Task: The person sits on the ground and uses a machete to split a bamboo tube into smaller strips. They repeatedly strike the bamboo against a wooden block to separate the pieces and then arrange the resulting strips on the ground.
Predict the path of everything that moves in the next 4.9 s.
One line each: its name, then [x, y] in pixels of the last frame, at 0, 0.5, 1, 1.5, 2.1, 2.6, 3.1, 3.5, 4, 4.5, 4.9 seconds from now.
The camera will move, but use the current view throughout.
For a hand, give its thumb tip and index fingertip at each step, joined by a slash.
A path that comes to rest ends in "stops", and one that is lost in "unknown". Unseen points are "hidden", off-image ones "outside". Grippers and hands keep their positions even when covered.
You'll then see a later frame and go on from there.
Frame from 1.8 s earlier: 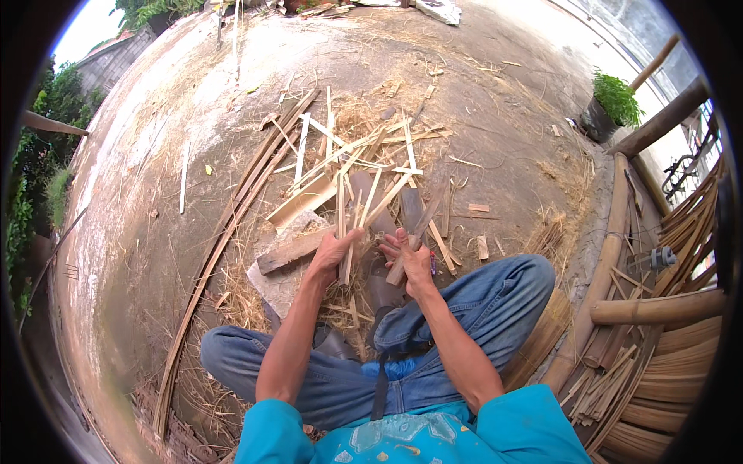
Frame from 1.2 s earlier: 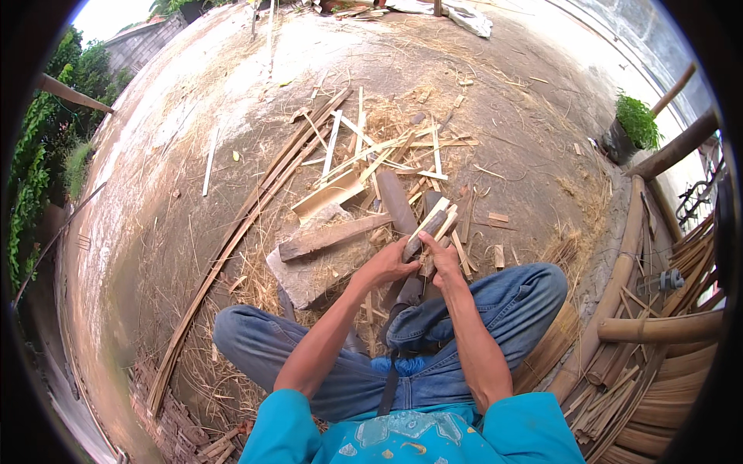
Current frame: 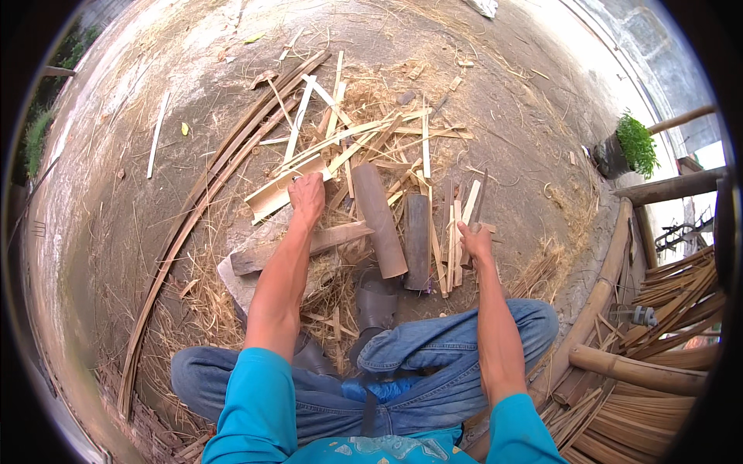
machete: [476, 212] [458, 209] [381, 254] [338, 264] [320, 247] [280, 253] [267, 248] [270, 251] [287, 264] [270, 269] [273, 281]
half bamboo tube section: [286, 190] [245, 151] [247, 228] [258, 239] [257, 245] [258, 243] [259, 245] [254, 258] [258, 255] [250, 260] [242, 260]
left hand: [315, 182]/[316, 184] [201, 137]/[214, 131] [208, 195]/[218, 195] [214, 203]/[234, 190] [232, 221]/[211, 188] [241, 223]/[215, 192] [240, 224]/[214, 194] [195, 237]/[178, 192] [281, 136]/[276, 95] [292, 320]/[314, 286] [308, 319]/[321, 316]
right hand: [460, 225]/[467, 229] [437, 214]/[442, 221] [370, 278]/[385, 271] [345, 306]/[356, 299] [331, 302]/[336, 289] [299, 303]/[307, 278] [294, 300]/[302, 274] [289, 298]/[311, 286] [290, 294]/[316, 284] [307, 285]/[308, 277] [379, 259]/[408, 226]

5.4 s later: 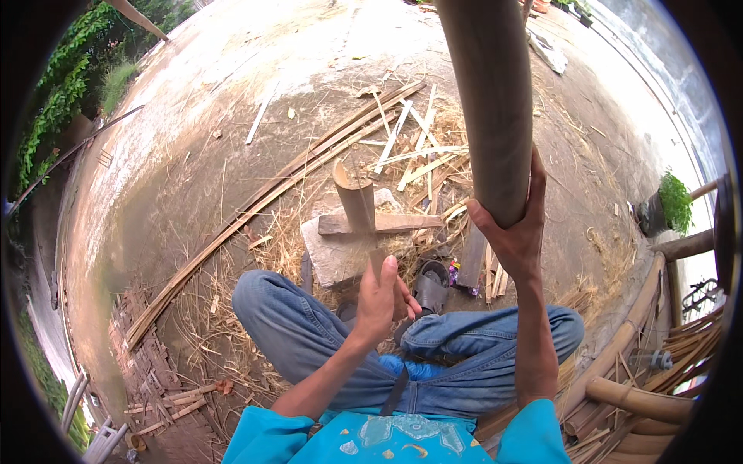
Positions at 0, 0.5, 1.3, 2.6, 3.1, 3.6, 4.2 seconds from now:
machete: [371, 230] [369, 228] [383, 206] [408, 227] [382, 204] [376, 202] [383, 229]
brown bamboo tube mallet: [490, 99] [422, 128] [461, 235] stops
left hand: [389, 257]/[397, 269] [385, 260]/[391, 269] [370, 228]/[360, 219] [366, 183]/[357, 178] [363, 177]/[358, 178] [358, 176]/[355, 177] [417, 123]/[414, 100]
right hand: [471, 206]/[513, 156] [443, 206]/[468, 151] [402, 240]/[406, 238] [404, 259]/[408, 263] [384, 233]/[392, 234] [378, 236]/[388, 237] [381, 227]/[392, 241]

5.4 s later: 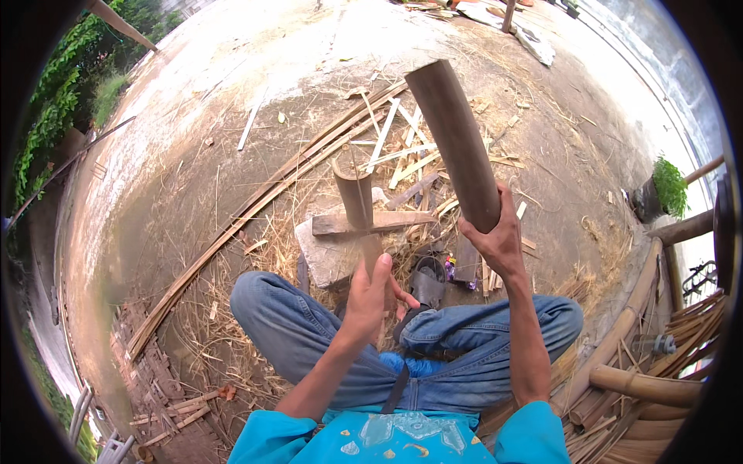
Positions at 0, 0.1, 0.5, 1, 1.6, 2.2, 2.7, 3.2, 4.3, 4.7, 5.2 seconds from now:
machete: [366, 223] [365, 223] [367, 223] [391, 213] [423, 187] [404, 237] [402, 241] [401, 235] [373, 198] [377, 189] [389, 205]
half bamboo tube section: [354, 194] [352, 193] [356, 192] [353, 201] [381, 191] [362, 193] [359, 191] [362, 195] [363, 204] [363, 196] [364, 197]
brown bamboo tube mallet: [456, 142] [503, 88] [426, 143] [451, 240] stops
left hand: [384, 256]/[390, 264] [384, 256]/[389, 265] [383, 255]/[389, 263] [415, 248]/[421, 245] [390, 190]/[376, 173] [352, 186]/[351, 171] [345, 175]/[330, 168] [355, 176]/[328, 172] [358, 179]/[353, 186] [337, 164]/[334, 153] [409, 122]/[408, 101]
right hand: [462, 221]/[490, 182] [467, 187]/[516, 130] [444, 214]/[462, 162] [421, 223]/[415, 221] [444, 225]/[453, 225] [406, 266]/[419, 269] [401, 273]/[413, 275] [399, 266]/[404, 274] [377, 230]/[388, 236] [383, 217]/[395, 235] [379, 210]/[388, 231]

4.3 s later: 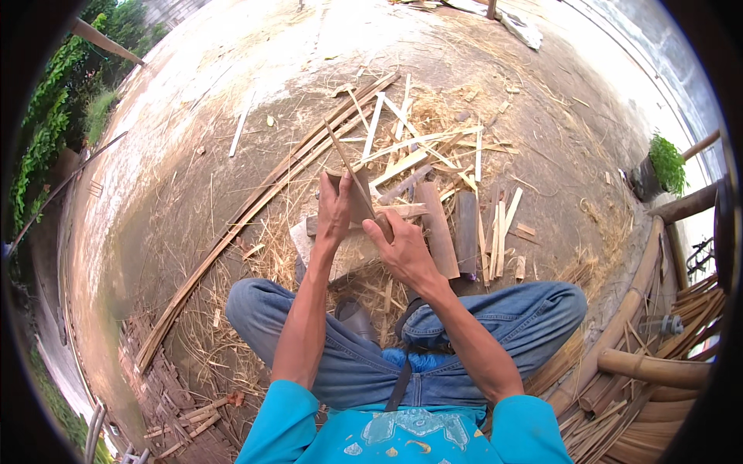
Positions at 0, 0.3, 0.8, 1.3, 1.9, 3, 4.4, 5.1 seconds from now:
machete: [361, 190] [365, 181] [377, 197] [367, 204] [365, 199] [378, 195] [396, 185] [363, 164]
brown bamboo tube mallet: [437, 230] [437, 230] [437, 230] [437, 230] [451, 163] [431, 231] stops
left hand: [346, 172]/[343, 181] [322, 159]/[320, 149] [392, 111]/[391, 91] [386, 228]/[395, 228] [383, 229]/[392, 241] [400, 223]/[413, 224] [361, 184]/[358, 179] [367, 189]/[370, 182]
right hand: [367, 223]/[380, 228] [372, 209]/[386, 226] [368, 202]/[380, 223] [420, 197]/[408, 202] [456, 221]/[481, 197] [422, 204]/[417, 211] [397, 226]/[401, 211] [369, 202]/[371, 172]

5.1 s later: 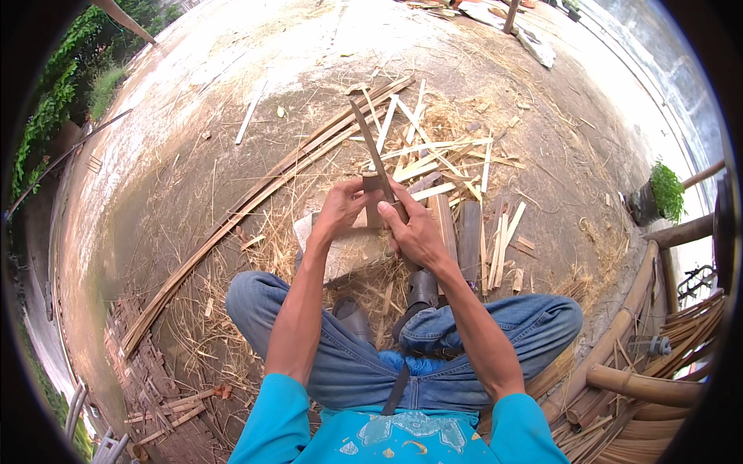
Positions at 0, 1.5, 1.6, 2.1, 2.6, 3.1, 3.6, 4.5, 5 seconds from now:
machete: [381, 169] [388, 165] [392, 152] [390, 140] [376, 170] [455, 189] [407, 247] [405, 256] [366, 229]
half bamboo tube section: [373, 197] [376, 188] [378, 178] [365, 173] [371, 198] [382, 187] [344, 187] [360, 194] [364, 194]
left hand: [379, 194]/[382, 187] [377, 203]/[374, 185] [378, 190]/[378, 178] [327, 223]/[314, 213] [368, 204]/[359, 184] [385, 198]/[380, 194] [342, 177]/[340, 175] [333, 168]/[334, 169] [342, 171]/[340, 167]
right hand: [384, 208]/[387, 178] [393, 201]/[408, 207] [395, 196]/[410, 202] [394, 190]/[412, 197] [377, 211]/[388, 212] [455, 225]/[464, 227] [398, 280]/[405, 283] [400, 268]/[399, 277] [368, 262]/[366, 271]

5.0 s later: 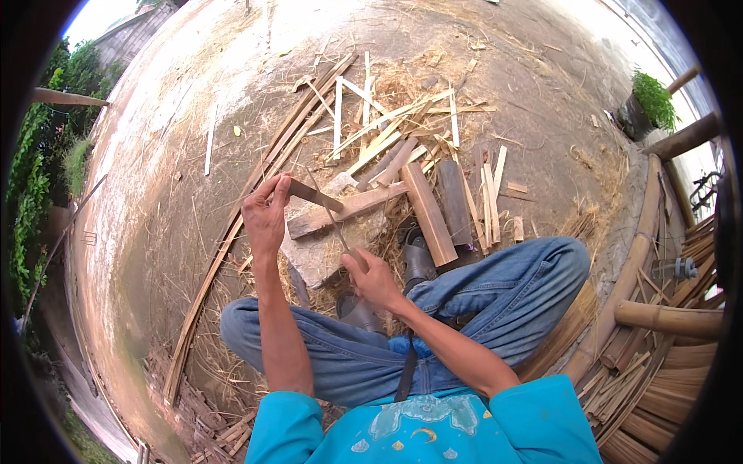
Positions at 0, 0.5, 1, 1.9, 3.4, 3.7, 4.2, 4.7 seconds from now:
machete: [334, 225] [357, 250] [329, 229] [365, 255] [496, 168] [505, 192] [497, 188] [491, 196]
half bamboo tube section: [312, 195] [309, 194] [300, 197] [301, 179] [400, 181] [351, 200] [357, 201] [345, 200]
left hand: [288, 178]/[288, 173] [278, 176]/[278, 167] [277, 179]/[273, 181] [317, 184]/[318, 180] [409, 224]/[400, 195] [368, 212]/[363, 206] [367, 209]/[367, 211] [355, 205]/[356, 211]
right hand: [344, 258]/[349, 266] [363, 260]/[370, 271] [335, 259]/[341, 272] [365, 259]/[374, 259] [497, 191]/[505, 195] [497, 213]/[503, 215] [488, 214]/[501, 215] [489, 211]/[496, 208]

